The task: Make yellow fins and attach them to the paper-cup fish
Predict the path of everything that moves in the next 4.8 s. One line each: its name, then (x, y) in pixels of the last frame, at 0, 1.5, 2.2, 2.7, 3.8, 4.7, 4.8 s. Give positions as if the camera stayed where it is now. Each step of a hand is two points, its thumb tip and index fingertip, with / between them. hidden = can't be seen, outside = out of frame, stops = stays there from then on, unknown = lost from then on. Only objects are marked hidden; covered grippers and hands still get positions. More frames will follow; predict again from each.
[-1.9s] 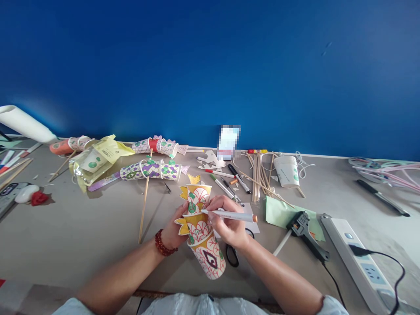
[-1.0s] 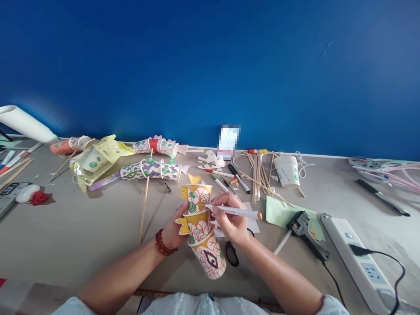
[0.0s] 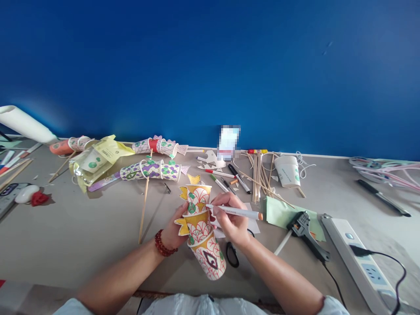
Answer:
right hand: (215, 209)/(214, 209) (213, 212)/(213, 213) (211, 214)/(211, 215) (211, 214)/(211, 214) (217, 203)/(217, 203) (219, 203)/(218, 203) (221, 201)/(220, 202)

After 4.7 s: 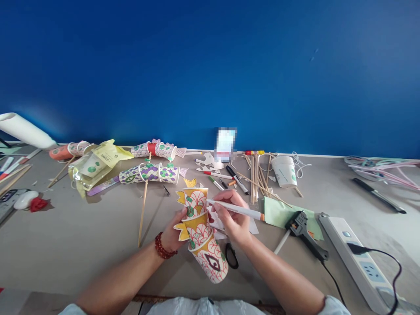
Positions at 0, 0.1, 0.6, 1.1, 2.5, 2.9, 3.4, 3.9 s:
paper-cup fish with yellow fins and red scales: (200, 233) (200, 233) (198, 233) (197, 234) (195, 236) (192, 237) (199, 233) (203, 229)
white marker with orange end: (237, 209) (238, 208) (238, 207) (235, 209) (232, 214) (229, 218) stops
left hand: (189, 207)/(202, 208) (188, 206)/(203, 208) (184, 205)/(205, 206) (186, 205)/(203, 207) (181, 205)/(198, 203) (178, 205)/(199, 203) (186, 203)/(198, 205) (189, 201)/(201, 203)
right hand: (216, 204)/(215, 203) (218, 202)/(217, 203) (218, 201)/(218, 201) (215, 204)/(214, 205) (212, 210)/(211, 211) (209, 213)/(209, 214) stops

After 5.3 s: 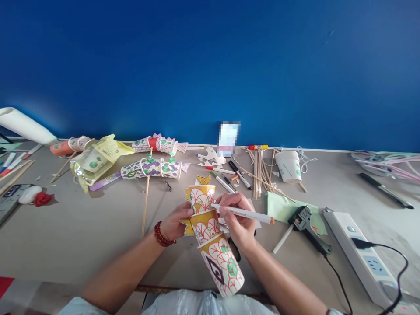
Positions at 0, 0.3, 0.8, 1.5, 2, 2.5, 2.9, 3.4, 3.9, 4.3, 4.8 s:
left hand: (195, 211)/(204, 203) (195, 212)/(205, 206) (196, 213)/(206, 205) (196, 214)/(207, 206) (196, 214)/(206, 207) (196, 214)/(206, 210) stops

